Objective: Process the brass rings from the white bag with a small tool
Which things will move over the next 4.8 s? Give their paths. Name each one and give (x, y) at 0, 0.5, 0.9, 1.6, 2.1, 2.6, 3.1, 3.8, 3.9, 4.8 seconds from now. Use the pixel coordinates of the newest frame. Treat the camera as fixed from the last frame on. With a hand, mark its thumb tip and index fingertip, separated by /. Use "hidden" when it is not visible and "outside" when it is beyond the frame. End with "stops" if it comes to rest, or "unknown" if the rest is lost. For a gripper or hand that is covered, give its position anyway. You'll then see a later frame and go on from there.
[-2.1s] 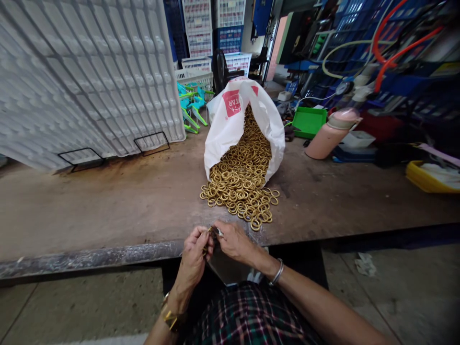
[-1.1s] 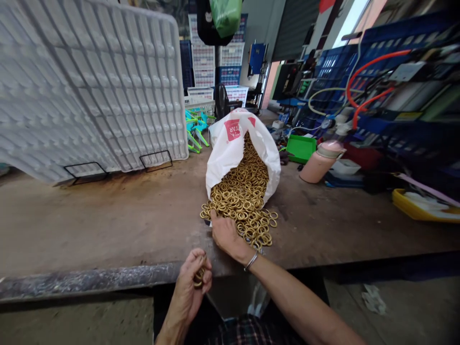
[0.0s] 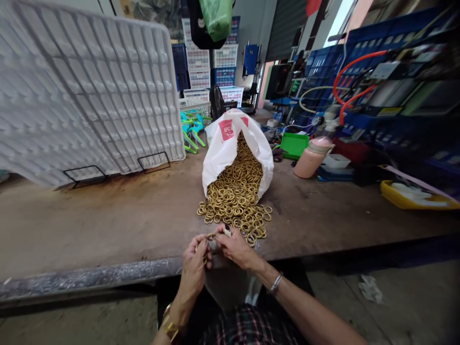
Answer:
small trimming knife: (227, 230) (225, 234) (223, 234) (221, 244) (216, 246) (228, 221) (231, 217) (230, 230) (230, 232) (225, 235)
bunch of brass rings: (206, 257) (203, 253) (210, 260) (208, 260) (209, 262) (207, 270) (203, 269) (206, 256) (205, 254) (210, 268)
brass ring: (211, 236) (213, 244) (214, 242) (212, 243) (212, 243) (210, 253) (207, 258) hidden hidden hidden
brass ring: hidden hidden hidden hidden hidden hidden (228, 226) (218, 244) (216, 241) (215, 246)
left hand: (208, 238)/(208, 237) (214, 244)/(215, 247) (214, 242)/(216, 248) (210, 241)/(211, 249) (211, 244)/(212, 252) (209, 247)/(213, 254) (208, 248)/(209, 251) (218, 247)/(220, 241) (218, 245)/(219, 244) (214, 247)/(215, 253)
right hand: (216, 236)/(216, 237) (216, 236)/(219, 244) (216, 235)/(217, 244) (218, 244)/(213, 245) (219, 248)/(214, 247) (231, 224)/(228, 216) (231, 218)/(228, 214) (218, 236)/(216, 236) (217, 235)/(217, 240) (216, 237)/(219, 246)

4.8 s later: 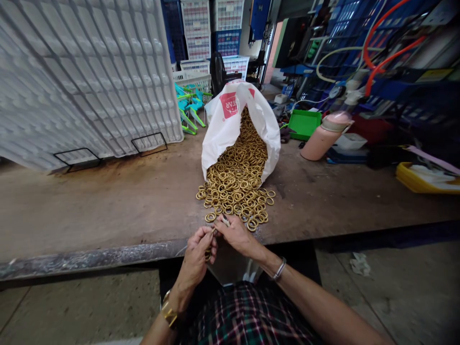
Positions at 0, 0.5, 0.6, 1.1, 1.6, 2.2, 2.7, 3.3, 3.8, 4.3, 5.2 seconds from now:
small trimming knife: (225, 220) (219, 235) (218, 235) (217, 237) (218, 237) (217, 237) (216, 223) (213, 221) (224, 215) (231, 210) (226, 217)
bunch of brass rings: (208, 253) (207, 253) (208, 254) (206, 257) (204, 260) (206, 260) (201, 262) (195, 255) (199, 226) (208, 225) hidden
brass ring: (214, 231) (213, 231) (212, 231) (212, 235) (211, 235) (212, 236) (204, 242) (198, 244) hidden hidden hidden
brass ring: hidden hidden hidden hidden hidden hidden hidden hidden hidden (218, 217) (215, 227)
left hand: (212, 232)/(214, 237) (211, 232)/(211, 238) (212, 232)/(211, 239) (211, 233)/(212, 243) (208, 237)/(208, 244) (210, 239)/(212, 247) (202, 239)/(205, 250) (200, 235)/(200, 236) (212, 218)/(208, 212) (222, 216)/(220, 219) (214, 227)/(216, 235)
right hand: (215, 222)/(218, 231) (224, 238)/(216, 236) (223, 238)/(216, 235) (222, 237)/(217, 232) (225, 242)/(216, 236) (223, 242)/(215, 236) (221, 228)/(215, 218) (220, 225)/(212, 217) (218, 214)/(216, 216) (219, 210)/(222, 212) (216, 220)/(218, 227)

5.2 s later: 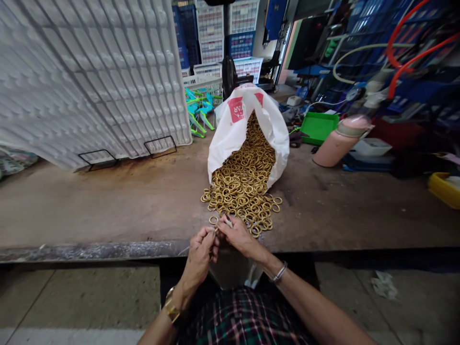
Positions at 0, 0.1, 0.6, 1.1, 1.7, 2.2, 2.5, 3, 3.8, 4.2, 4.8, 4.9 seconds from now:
small trimming knife: (229, 221) (230, 223) (228, 229) (228, 228) (219, 239) (217, 239) (215, 230) (210, 225) (226, 220) (227, 225) (223, 227) (223, 228)
bunch of brass rings: hidden hidden hidden (209, 259) (208, 267) (208, 274) (207, 278) (194, 259) (197, 245) (201, 244) (207, 262) (206, 262)
brass ring: (216, 230) (217, 231) (218, 236) (217, 235) (215, 236) (213, 234) (217, 244) (200, 245) hidden hidden hidden hidden
brass ring: (213, 219) (213, 219) (213, 219) (213, 219) (213, 219) (213, 219) (213, 219) (212, 221) (213, 231) (215, 234) (214, 239) (213, 239)
left hand: (215, 231)/(217, 238) (215, 232)/(217, 239) (217, 235)/(219, 242) (215, 237)/(218, 241) (214, 235)/(217, 243) (213, 237)/(214, 246) (212, 248)/(214, 257) (200, 242)/(201, 238) (207, 238)/(211, 229) (213, 238)/(218, 240) (212, 237)/(215, 244) (212, 238)/(214, 245)
right hand: (218, 224)/(220, 231) (218, 224)/(221, 232) (220, 227)/(221, 236) (220, 227)/(217, 233) (223, 239)/(219, 237) (223, 240)/(218, 236) (223, 233)/(218, 227) (218, 228)/(214, 219) (217, 228)/(217, 226) (216, 226)/(219, 237) (215, 230)/(219, 239) (214, 230)/(218, 239)

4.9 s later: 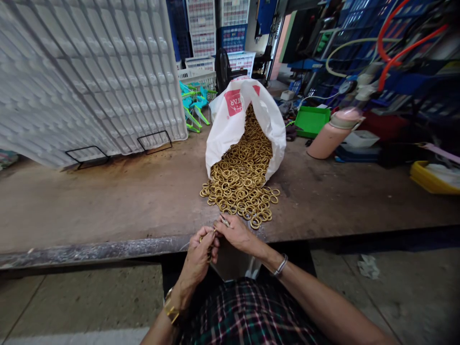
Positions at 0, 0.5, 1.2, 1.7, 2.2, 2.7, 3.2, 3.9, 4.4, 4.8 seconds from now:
small trimming knife: (224, 220) (219, 233) (221, 223) (226, 217) (229, 220) (226, 230) (225, 225) (219, 234) (218, 235) (228, 217)
brass ring: (216, 232) (214, 229) (221, 240) hidden hidden hidden hidden hidden hidden hidden
brass ring: hidden hidden hidden hidden (224, 222) (215, 232) (215, 232) (214, 230) (214, 230) (217, 237)
left hand: (214, 231)/(217, 237) (212, 230)/(213, 237) (220, 242)/(221, 254) (225, 249)/(222, 252) unknown
right hand: (216, 223)/(220, 232) (223, 235)/(216, 233) (228, 227)/(222, 225) (230, 219)/(228, 212) (229, 222)/(225, 217) (218, 230)/(217, 231) (217, 227)/(218, 233) (224, 236)/(218, 234) (221, 234)/(217, 232) (234, 221)/(229, 211)

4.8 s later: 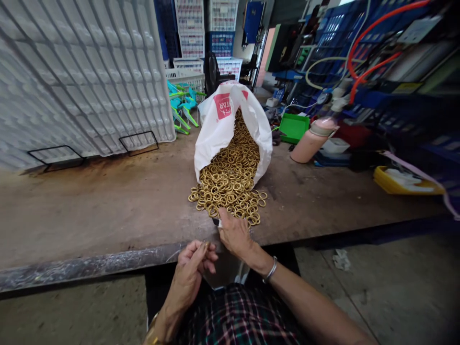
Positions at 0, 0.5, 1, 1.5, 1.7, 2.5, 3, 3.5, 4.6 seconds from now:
small trimming knife: (218, 223) (220, 220) (222, 220) (216, 228) (215, 228) (209, 240) (208, 240) (207, 240) (212, 218)
brass ring: (206, 246) (199, 260) hidden hidden hidden hidden hidden hidden (191, 262)
brass ring: hidden hidden (211, 236) (206, 238) (206, 240) (204, 238) (205, 237) (203, 238) (196, 250)
left hand: (206, 245)/(208, 253) (203, 240)/(203, 246) (211, 242)/(213, 237) (206, 237)/(207, 242) (206, 239)/(206, 244) (202, 239)/(201, 243) (202, 238)/(202, 244) (203, 240)/(201, 247) (196, 243)/(196, 241)
right hand: (223, 226)/(218, 217) (227, 221)/(222, 213) (212, 229)/(212, 229) (207, 231)/(210, 240) (207, 231)/(210, 240) (214, 242)/(208, 239) (212, 241)/(207, 238) (213, 242)/(208, 238) (218, 221)/(215, 213)

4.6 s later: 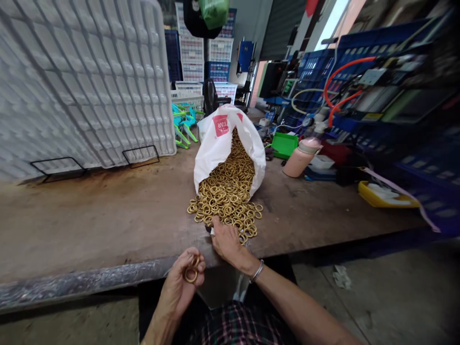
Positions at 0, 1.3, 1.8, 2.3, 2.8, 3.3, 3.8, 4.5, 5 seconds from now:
small trimming knife: (211, 230) (217, 240) (210, 251) (209, 248) (208, 227) (208, 221) (215, 237) (218, 240) (214, 247)
brass ring: hidden (207, 251) (207, 247) (205, 250) (202, 259) hidden hidden hidden hidden
left hand: (195, 254)/(196, 253) (207, 250)/(209, 259) (206, 248)/(207, 258) (208, 254)/(207, 265) (202, 255)/(204, 257) (197, 255)/(195, 260) (201, 242)/(201, 243) (211, 246)/(209, 254) (210, 246)/(208, 254)
right hand: (217, 233)/(214, 225) (209, 242)/(211, 252) (215, 254)/(209, 252) (215, 251)/(210, 249) (213, 231)/(211, 219) (209, 224)/(211, 218) (208, 236)/(208, 237) (210, 240)/(212, 245) (214, 248)/(208, 247)

